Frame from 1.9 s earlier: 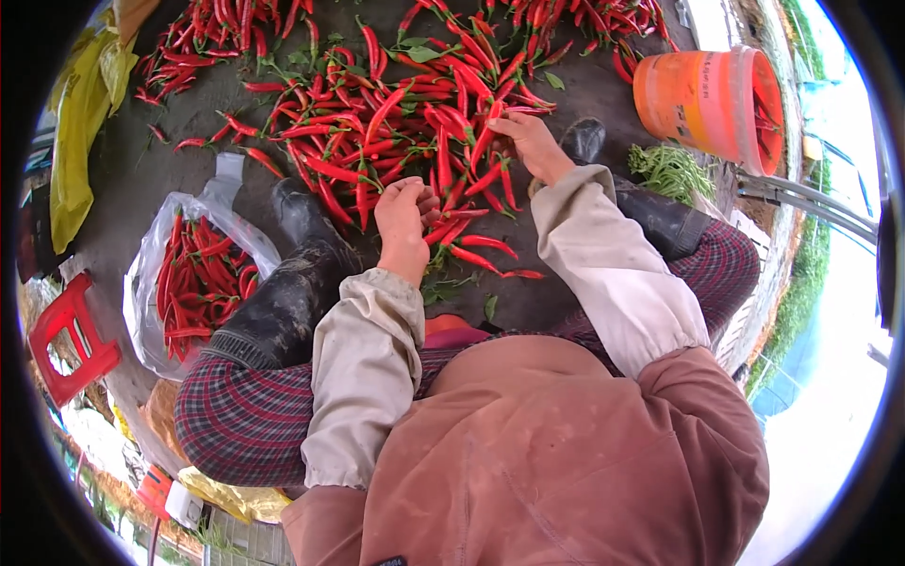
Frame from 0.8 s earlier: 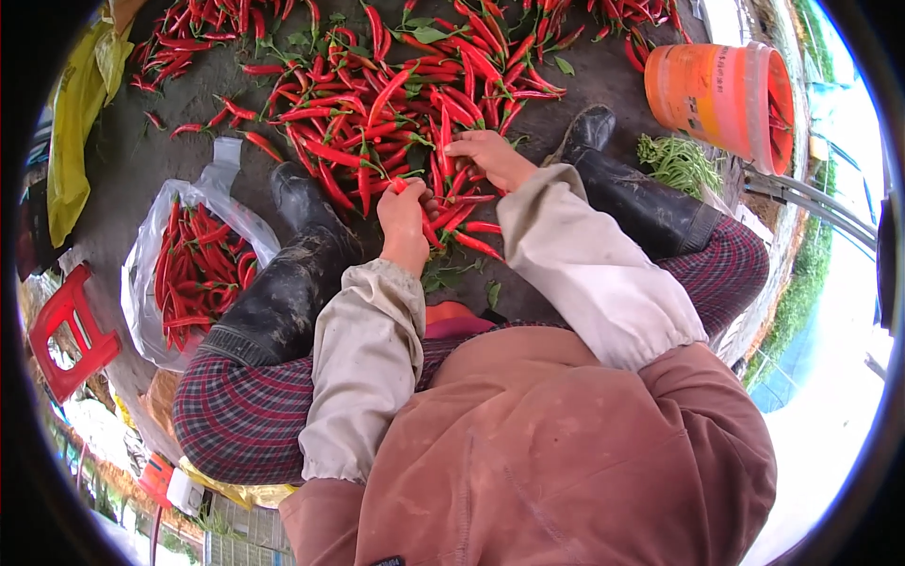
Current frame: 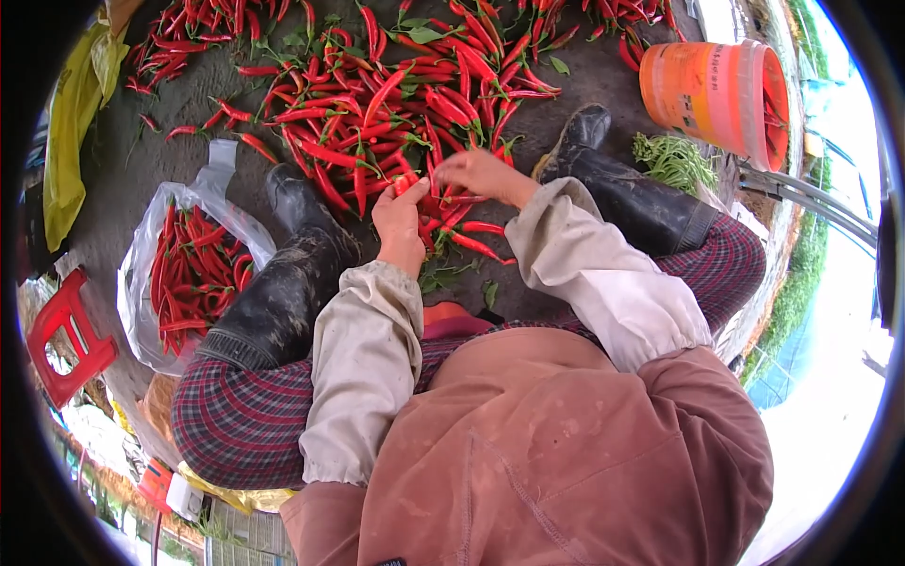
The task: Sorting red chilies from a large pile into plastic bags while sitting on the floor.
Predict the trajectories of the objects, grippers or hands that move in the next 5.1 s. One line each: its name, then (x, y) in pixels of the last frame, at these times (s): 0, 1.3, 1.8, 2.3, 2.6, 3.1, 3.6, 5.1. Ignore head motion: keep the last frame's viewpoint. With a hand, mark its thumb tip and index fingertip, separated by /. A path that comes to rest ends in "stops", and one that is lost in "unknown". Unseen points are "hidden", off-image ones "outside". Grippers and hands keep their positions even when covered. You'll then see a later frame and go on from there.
bunch of red chilies: (416, 195) (416, 192) (384, 202) (407, 192) (441, 180) (728, 109) (773, 116) hidden
left hand: (426, 178)/(416, 178) (438, 180)/(424, 177) (396, 189)/(380, 185) (425, 182)/(409, 176) (443, 164)/(452, 167) (367, 166)/(374, 165) (390, 169)/(394, 170) (405, 171)/(405, 170)
right hand: (439, 181)/(441, 191) (438, 188)/(444, 166) (436, 164)/(454, 163) (454, 168)/(448, 172) (440, 196)/(437, 170) (751, 89)/(737, 82) (664, 102)/(654, 95) (509, 156)/(498, 155)

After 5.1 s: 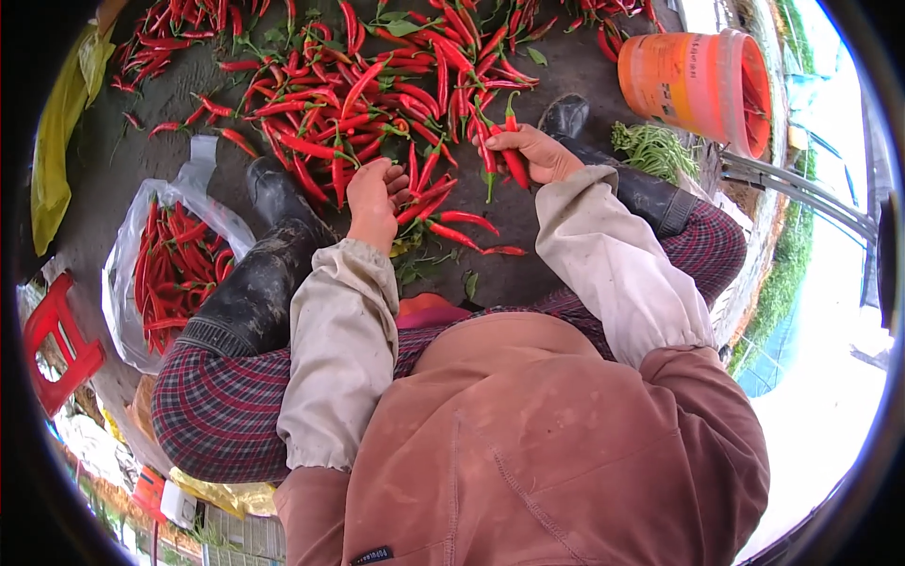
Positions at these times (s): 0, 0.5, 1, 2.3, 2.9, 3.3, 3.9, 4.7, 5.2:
small bunch of red chilies: (502, 153) (739, 114) hidden hidden hidden hidden hidden hidden hidden
handful of red chilies: hidden hidden hidden hidden (454, 211) (432, 206) (491, 167) (490, 197) (487, 185)
small bunch of red chilies: hidden hidden hidden hidden (372, 174) (369, 177) (383, 161) (410, 159) (466, 172)
left hand: (386, 159)/(386, 158) (384, 160)/(388, 160) (372, 170)/(374, 173) (383, 148)/(379, 147) (376, 156)/(367, 155) (368, 154)/(365, 156) (405, 148)/(396, 146) (443, 145)/(442, 134) (456, 119)/(509, 139)
right hand: (489, 143)/(479, 142) (749, 90)/(740, 84) (578, 65)/(578, 62) (456, 143)/(454, 147) (474, 216)/(469, 199) (443, 202)/(434, 192) (487, 168)/(456, 160) (493, 175)/(455, 183) (463, 181)/(466, 162)

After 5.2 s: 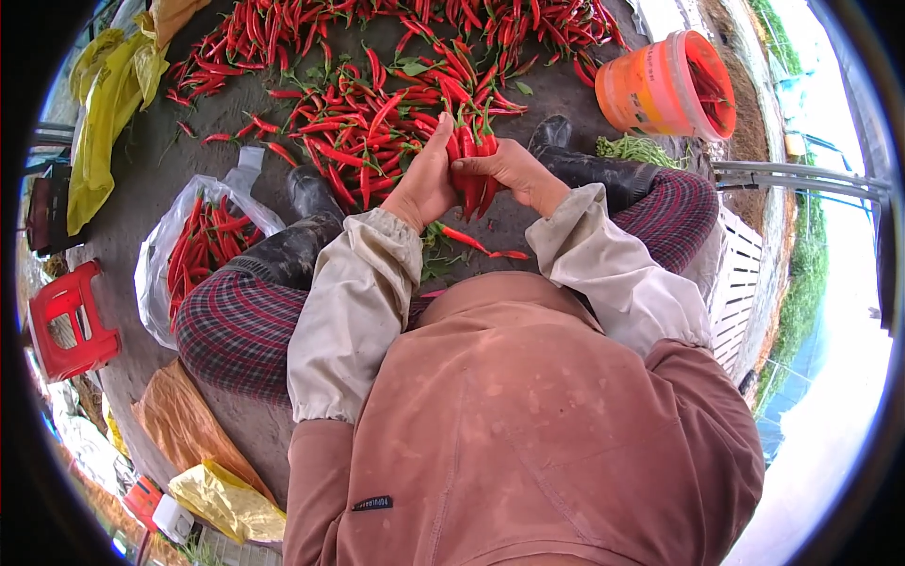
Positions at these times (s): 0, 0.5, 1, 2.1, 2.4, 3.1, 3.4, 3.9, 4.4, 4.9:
handful of red chilies: (475, 167) (528, 141) (585, 133) hidden hidden hidden hidden hidden hidden hidden
pair of red chilies: hidden hidden hidden (448, 239) (443, 192) (437, 160) (488, 200) (497, 225) (506, 164) (484, 166)
small bunch of red chilies: hidden hidden hidden hidden (397, 197) (407, 201) (404, 209) (401, 170) (403, 143) (436, 175)
left hand: (447, 116)/(487, 131) (414, 98)/(452, 112) (394, 140)/(402, 141) (367, 148)/(369, 147) (374, 183)/(373, 184) (401, 213)/(397, 202) (403, 218)/(392, 214) (409, 163)/(413, 158) (423, 133)/(427, 128) (438, 141)/(453, 146)
right hand: (457, 164)/(459, 156) (535, 121)/(513, 121) (609, 114)/(584, 108) (462, 246)/(462, 237) (453, 201)/(448, 193) (444, 169)/(449, 163) (496, 206)/(491, 198) (504, 232)/(505, 234) (503, 187)/(508, 182) (472, 148)/(460, 151)

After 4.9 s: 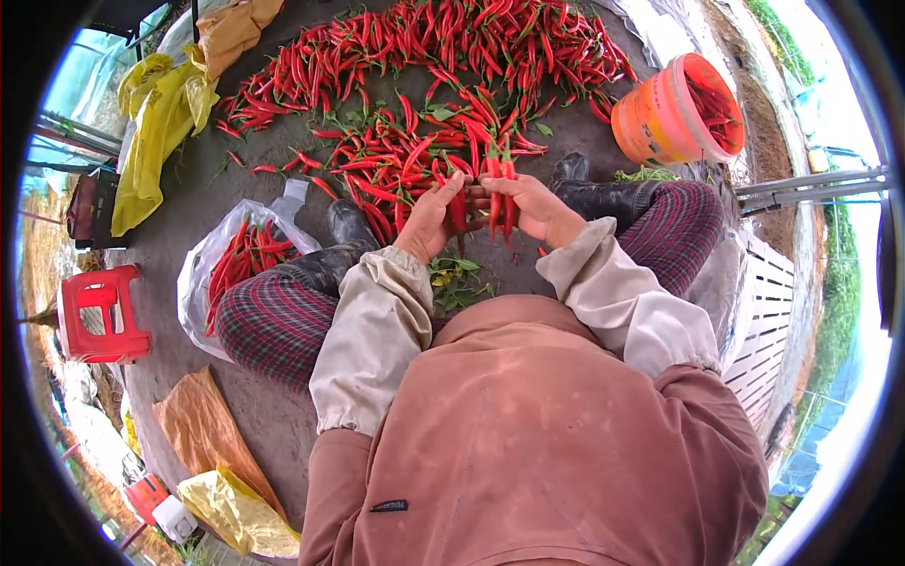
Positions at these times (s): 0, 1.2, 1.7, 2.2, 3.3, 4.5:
pair of red chilies: (501, 195) (713, 93) hidden hidden hidden hidden
left hand: (459, 173)/(474, 178) (442, 188)/(446, 193) (181, 161)/(185, 146) (205, 236)/(206, 226) (284, 235)/(288, 230) (345, 195)/(352, 193)
right hand: (489, 179)/(479, 182) (728, 94)/(716, 84) (496, 203)/(493, 208) (432, 244)/(430, 241) (489, 156)/(468, 150) (395, 167)/(387, 177)

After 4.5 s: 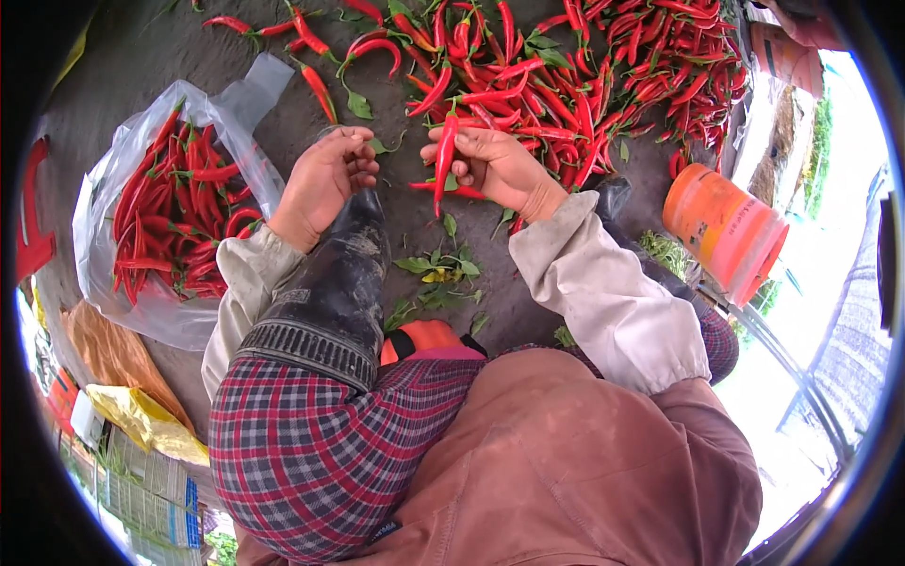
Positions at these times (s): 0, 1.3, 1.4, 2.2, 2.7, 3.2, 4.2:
long red chili with green stem: (444, 158) (450, 157) (444, 159) (385, 159) (356, 155) stops
left hand: (356, 138)/(368, 136) (357, 147)/(371, 144) (367, 150)/(382, 149) (392, 161)/(384, 162) (355, 147)/(367, 146) (349, 149)/(363, 147) (355, 156)/(368, 144)
right hand: (459, 137)/(436, 136) (463, 175)/(454, 180) (459, 178)/(447, 181) (492, 160)/(479, 148) (537, 150)/(531, 144) (496, 203)/(499, 183) (484, 196)/(493, 187)

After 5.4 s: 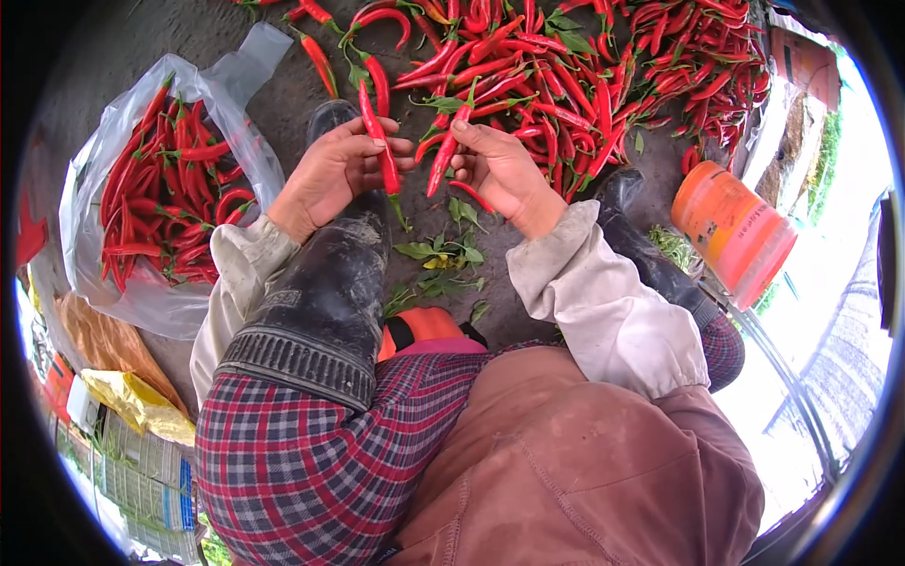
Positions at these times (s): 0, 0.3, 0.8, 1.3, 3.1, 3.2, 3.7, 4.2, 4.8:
long red chili with green stem: (379, 141) (378, 146) (349, 135) (347, 143) (357, 146) (358, 148) (359, 146) (347, 146) (343, 148)
small blemished red chili: (447, 150) (412, 157) (496, 237) stops
slender red chili: hidden hidden hidden (477, 126) (373, 144) (376, 148) (379, 145) (372, 140) (367, 142)
long bright red chili: hidden hidden hidden hidden (461, 135) (443, 134) (427, 131) (416, 131) (393, 134)
left hand: (379, 139)/(395, 124) (372, 128)/(402, 126) (346, 118)/(357, 122) (347, 122)/(356, 125) (376, 134)/(386, 127) (376, 138)/(388, 126) (383, 152)/(388, 127) (380, 140)/(365, 133) (367, 133)/(371, 128)
right hand: (461, 123)/(458, 133) (418, 129)/(426, 143) (497, 191)/(507, 186) (487, 146)/(494, 144) (489, 164)/(480, 166) (472, 166)/(466, 163) (450, 162)/(447, 162) (441, 160)/(432, 166) (488, 153)/(492, 149)

